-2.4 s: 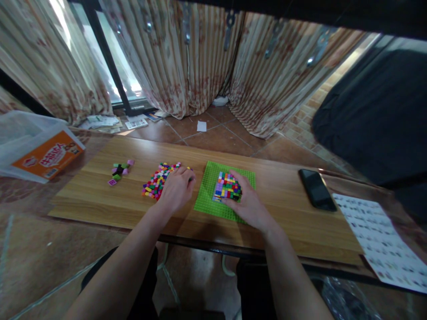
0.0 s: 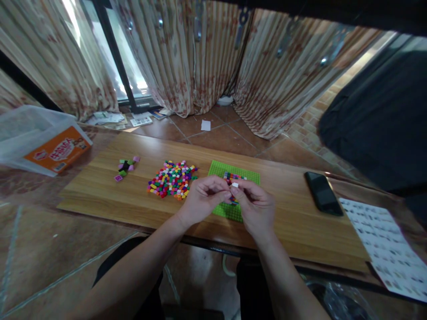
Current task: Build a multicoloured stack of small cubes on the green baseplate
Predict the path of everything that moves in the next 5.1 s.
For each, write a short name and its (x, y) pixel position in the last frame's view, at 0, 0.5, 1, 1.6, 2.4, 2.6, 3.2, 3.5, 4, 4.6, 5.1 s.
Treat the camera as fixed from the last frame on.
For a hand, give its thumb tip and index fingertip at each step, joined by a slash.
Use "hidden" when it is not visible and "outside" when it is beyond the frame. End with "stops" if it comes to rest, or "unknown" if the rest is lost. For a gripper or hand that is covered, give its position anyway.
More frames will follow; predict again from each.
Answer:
small white cube: (235, 185) (211, 191) (194, 194) hidden hidden hidden hidden hidden hidden hidden hidden
left hand: (235, 195)/(231, 193) (197, 175)/(195, 174) (180, 184)/(186, 185) (183, 183)/(189, 183) (226, 185)/(231, 181) (227, 186)/(229, 186) (231, 185)/(235, 185) (231, 185)/(236, 182) (229, 183)/(227, 174) stops
right hand: (232, 189)/(233, 184) (211, 194)/(206, 191) (196, 196)/(191, 196) (194, 192)/(186, 190) (260, 171)/(260, 170) (256, 172)/(258, 171) (249, 173)/(251, 172) (249, 173)/(250, 172) (249, 173)/(251, 171) (245, 174)/(248, 173) (245, 178)/(248, 173)

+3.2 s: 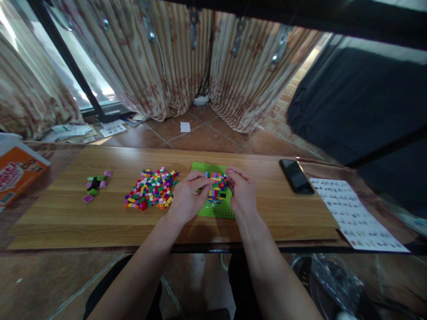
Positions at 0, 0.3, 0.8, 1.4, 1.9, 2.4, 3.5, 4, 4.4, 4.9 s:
left hand: (212, 185)/(216, 185) (211, 185)/(216, 181) (209, 183)/(207, 175) (212, 181)/(206, 173) (212, 181)/(206, 175) (180, 183)/(180, 183) (189, 186)/(193, 187) (207, 185)/(213, 186) (208, 183)/(209, 185) (206, 188)/(209, 185)
right hand: (228, 171)/(229, 169) (227, 171)/(229, 169) (227, 171)/(229, 169) (224, 172)/(226, 170) (224, 176)/(227, 170) (219, 186)/(221, 172) (221, 176)/(223, 172) stops

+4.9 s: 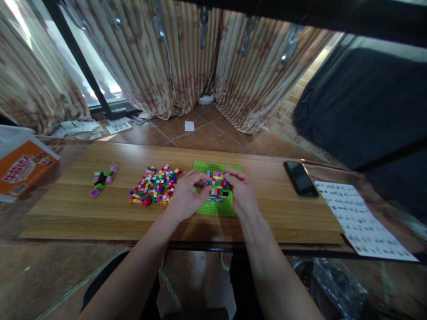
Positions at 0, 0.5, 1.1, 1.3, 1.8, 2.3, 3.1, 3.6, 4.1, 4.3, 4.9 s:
left hand: (210, 187)/(212, 184) (211, 183)/(212, 183) (210, 181)/(212, 183) (211, 181)/(213, 184) (209, 180)/(210, 184) (207, 180)/(207, 184) (209, 180)/(205, 177) (187, 170)/(187, 173) (176, 182)/(180, 182) (181, 183)/(183, 182) (176, 182)/(180, 177)

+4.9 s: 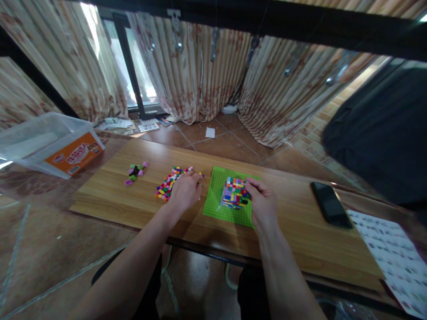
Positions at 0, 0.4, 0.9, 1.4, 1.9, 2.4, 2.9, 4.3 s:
left hand: (199, 184)/(202, 180) (196, 183)/(203, 178) (194, 184)/(202, 177) (225, 188)/(225, 182) (227, 188)/(226, 189) (228, 188)/(226, 189) (231, 188)/(226, 185) (198, 176)/(202, 172)

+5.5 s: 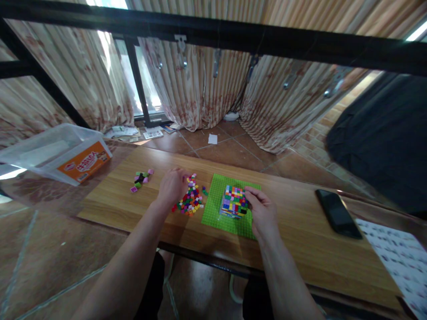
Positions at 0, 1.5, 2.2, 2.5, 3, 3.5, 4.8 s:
left hand: (184, 179)/(190, 177) (177, 176)/(182, 175) (238, 203)/(249, 196) (240, 202)/(249, 196) (241, 201)/(245, 204) (241, 201)/(245, 202) (226, 191)/(229, 190)
right hand: (246, 192)/(245, 189) (245, 192)/(245, 188) (245, 190)/(244, 188) (245, 190)/(244, 188) (246, 191)/(244, 187) (245, 190)/(244, 187) (240, 198)/(242, 186)

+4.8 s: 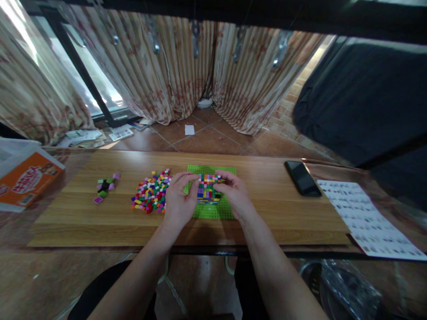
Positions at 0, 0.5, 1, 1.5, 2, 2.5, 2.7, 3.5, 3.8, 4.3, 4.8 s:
small purple cube: hidden hidden hidden hidden (186, 177) (209, 186) (211, 188) (211, 189) (210, 189) hidden hidden
left hand: (197, 182)/(200, 180) (175, 179)/(180, 178) (177, 188)/(183, 186) (178, 184)/(184, 185) (187, 179)/(192, 176) (207, 191)/(210, 185) (210, 191)/(211, 191) (210, 192)/(213, 191) (208, 191)/(212, 188) (191, 182)/(196, 181) (173, 182)/(178, 182)
right hand: (212, 186)/(214, 174) (213, 188)/(213, 175) (216, 178)/(217, 174) (217, 177)/(217, 175) (217, 177)/(217, 174) (217, 177)/(216, 174) (216, 177)/(216, 174) (215, 181)/(215, 173) (213, 186)/(214, 173) stops

